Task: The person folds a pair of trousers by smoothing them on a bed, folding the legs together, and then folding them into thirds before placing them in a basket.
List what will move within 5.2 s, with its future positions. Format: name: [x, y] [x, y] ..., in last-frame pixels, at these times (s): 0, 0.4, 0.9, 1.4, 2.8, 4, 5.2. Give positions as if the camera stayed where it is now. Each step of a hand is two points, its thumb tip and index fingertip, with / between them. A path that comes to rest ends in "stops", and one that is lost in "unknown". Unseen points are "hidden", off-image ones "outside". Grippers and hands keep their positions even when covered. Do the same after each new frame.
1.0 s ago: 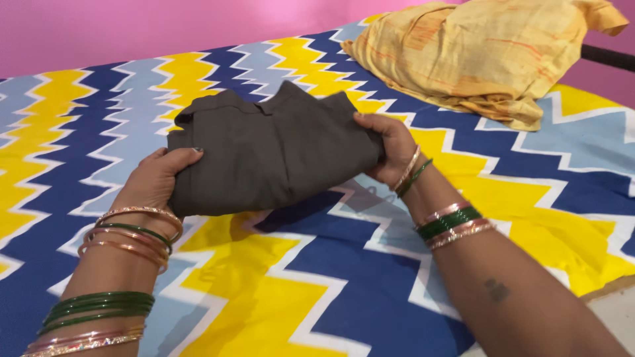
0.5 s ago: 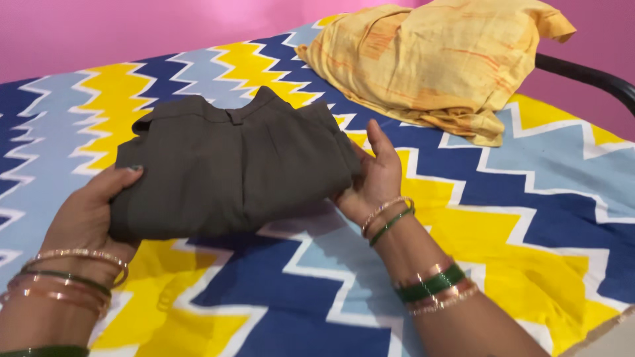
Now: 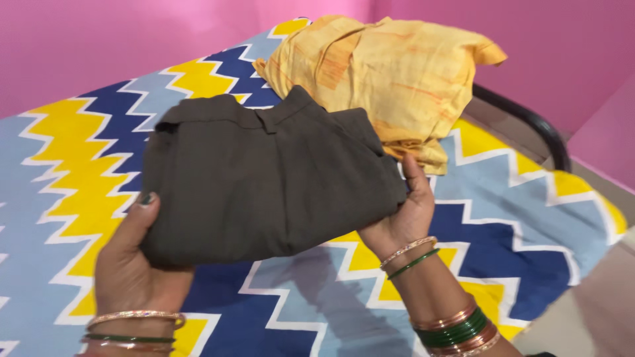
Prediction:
folded dark grey trousers: [273, 180] [391, 155] hidden hidden hidden hidden outside
left hand: [151, 200]/[165, 174] [202, 188]/[209, 150] unknown
right hand: [409, 157]/[365, 144] [621, 107]/[516, 92] unknown

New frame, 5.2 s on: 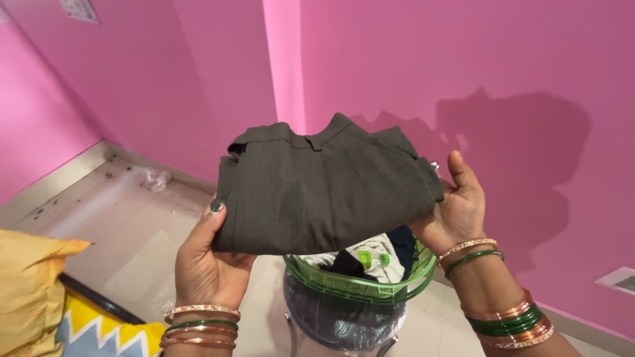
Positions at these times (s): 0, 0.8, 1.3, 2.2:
folded dark grey trousers: [325, 188] [368, 193] [359, 208] [351, 228]
left hand: [218, 209]/[227, 193] [305, 182]/[309, 178] [318, 200]/[309, 187] [319, 229]/[309, 198]
right hand: [456, 155]/[399, 156] [458, 167]/[422, 177] [406, 198]/[404, 198] [389, 240]/[409, 212]

